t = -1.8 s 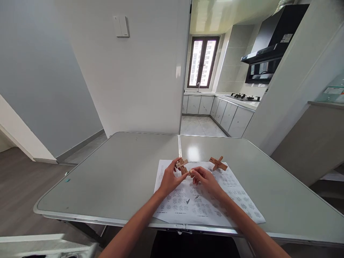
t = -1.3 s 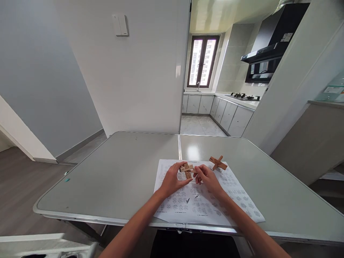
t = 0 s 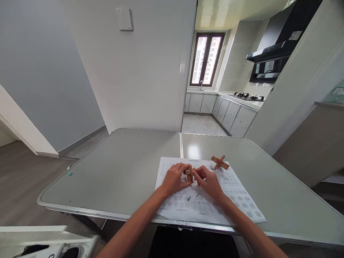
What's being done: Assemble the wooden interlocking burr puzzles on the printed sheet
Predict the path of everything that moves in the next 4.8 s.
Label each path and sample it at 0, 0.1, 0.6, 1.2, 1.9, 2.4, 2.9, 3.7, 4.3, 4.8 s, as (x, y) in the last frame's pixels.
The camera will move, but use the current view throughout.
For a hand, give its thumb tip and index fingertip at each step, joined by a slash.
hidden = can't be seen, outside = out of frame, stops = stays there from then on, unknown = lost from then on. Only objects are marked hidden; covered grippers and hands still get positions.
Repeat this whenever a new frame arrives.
small light wooden burr puzzle: (189, 174) (190, 174) (190, 172) (191, 172) (191, 172) (193, 167) (206, 163) stops
left hand: (190, 181)/(192, 168) (191, 181)/(193, 168) (193, 181)/(192, 166) (194, 181)/(193, 165) (195, 183)/(194, 165) (192, 178)/(189, 161) (188, 175)/(189, 166) (189, 176)/(192, 176) stops
right hand: (194, 172)/(196, 175) (193, 173)/(196, 176) (199, 169)/(195, 169) (196, 173)/(191, 166) (197, 169)/(195, 176) (199, 165)/(197, 169) (208, 161)/(213, 166) (191, 175)/(194, 179) stops

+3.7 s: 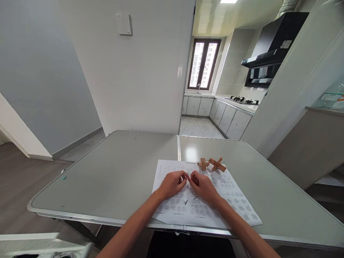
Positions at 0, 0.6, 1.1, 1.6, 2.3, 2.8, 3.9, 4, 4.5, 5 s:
brown wooden cross puzzle: (217, 165) (217, 165) (217, 165) (217, 165) (217, 164) (212, 161) (211, 162) (212, 161) (211, 160) (209, 159)
right hand: (189, 178)/(192, 182) (190, 179)/(192, 183) (190, 179)/(192, 183) (190, 179)/(192, 183) (217, 159)/(213, 166) (215, 161)/(212, 164) (217, 162)/(218, 163) (216, 162)/(218, 162) stops

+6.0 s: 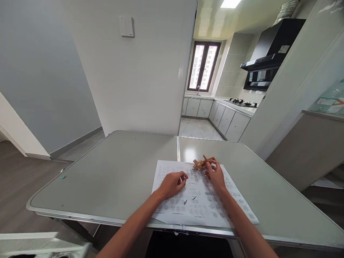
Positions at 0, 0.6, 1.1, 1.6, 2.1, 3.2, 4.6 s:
brown wooden cross puzzle: (207, 162) (196, 163) (185, 174) (185, 174) (185, 175) hidden hidden
brown notched wooden slat: hidden hidden hidden hidden hidden (178, 174) (186, 175)
left hand: (185, 181)/(187, 180) (187, 178)/(182, 166) (192, 187)/(188, 165) (192, 186)/(187, 166) (193, 189)/(186, 166) (174, 163)/(165, 155) (188, 189)/(184, 163)
right hand: (206, 162)/(208, 163) (200, 167)/(201, 164) (192, 176)/(188, 173) (191, 175)/(190, 174) (191, 177)/(189, 175) (189, 176)/(187, 175) (192, 173)/(187, 172)

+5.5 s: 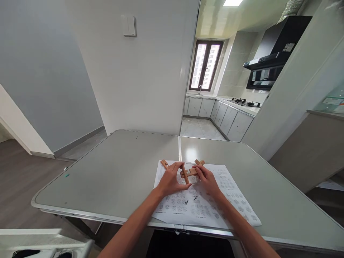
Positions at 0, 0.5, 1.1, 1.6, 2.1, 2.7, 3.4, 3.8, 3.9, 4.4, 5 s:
small light wooden burr puzzle: (200, 163) (200, 163) (200, 163) (200, 163) (200, 163) (200, 163) (199, 164) (198, 165) (198, 165) (197, 166) (185, 174)
brown slotted wooden slat: (185, 175) (183, 173) (173, 168) (175, 170) (176, 170) (177, 172) (171, 167) (167, 165) stops
brown notched wooden slat: (190, 172) (196, 168) (186, 170) (185, 171) (183, 171) (182, 173) (181, 171) (171, 166) (171, 166) (170, 164) (170, 163)
left hand: (190, 186)/(186, 165) (188, 184)/(184, 164) (180, 171)/(172, 161) (181, 175)/(175, 163) (183, 179)/(179, 162) (185, 184)/(181, 163) (184, 179)/(185, 168) (175, 169)/(172, 162) (175, 169)/(171, 161) (179, 171)/(178, 163) (190, 184)/(187, 167)
right hand: (197, 169)/(193, 169) (204, 165)/(199, 167) (192, 172)/(192, 173) (190, 175)/(189, 173) (188, 179)/(186, 173) (189, 181)/(183, 175) (194, 172)/(192, 168) (199, 170)/(199, 164) (199, 170)/(199, 164) (199, 167)/(199, 167) (191, 174)/(191, 174)

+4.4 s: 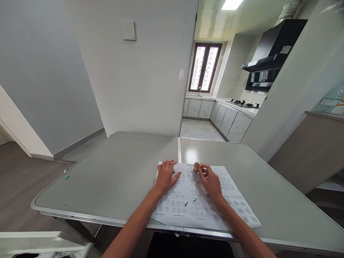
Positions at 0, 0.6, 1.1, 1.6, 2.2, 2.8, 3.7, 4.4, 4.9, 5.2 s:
small light wooden burr puzzle: (197, 168) (185, 175) stops
left hand: (180, 173)/(178, 164) (190, 186)/(187, 168) (189, 188)/(187, 171) (190, 187)/(185, 172) (190, 188)/(185, 174) (184, 172)/(184, 175) (183, 171)/(183, 173) (185, 169)/(183, 173) (184, 169)/(186, 172) (186, 170)/(187, 168)
right hand: (199, 169)/(200, 169) (192, 176)/(191, 176) (190, 179)/(187, 177) (190, 180)/(187, 177) (190, 181)/(189, 179) (188, 181)/(188, 179) (188, 181)/(188, 174) (186, 183)/(184, 176) (189, 179)/(187, 182) (190, 178)/(188, 180)

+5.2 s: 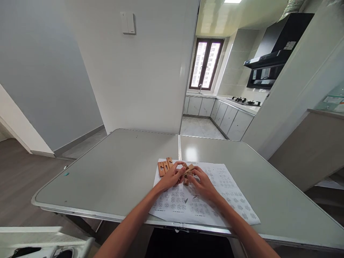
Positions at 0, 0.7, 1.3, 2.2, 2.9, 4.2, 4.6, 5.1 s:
small light wooden burr puzzle: (187, 174) (186, 177) (185, 178) (184, 180) (156, 161) (160, 165) stops
left hand: (185, 168)/(187, 166) (184, 177)/(183, 167) (187, 184)/(185, 171) (192, 191)/(190, 176) (161, 159)/(154, 154) (164, 166)/(163, 161) (153, 156)/(155, 156) (150, 160)/(146, 164)
right hand: (189, 175)/(187, 178) (192, 177)/(198, 181) (190, 184)/(194, 185) (191, 175)/(193, 182) stops

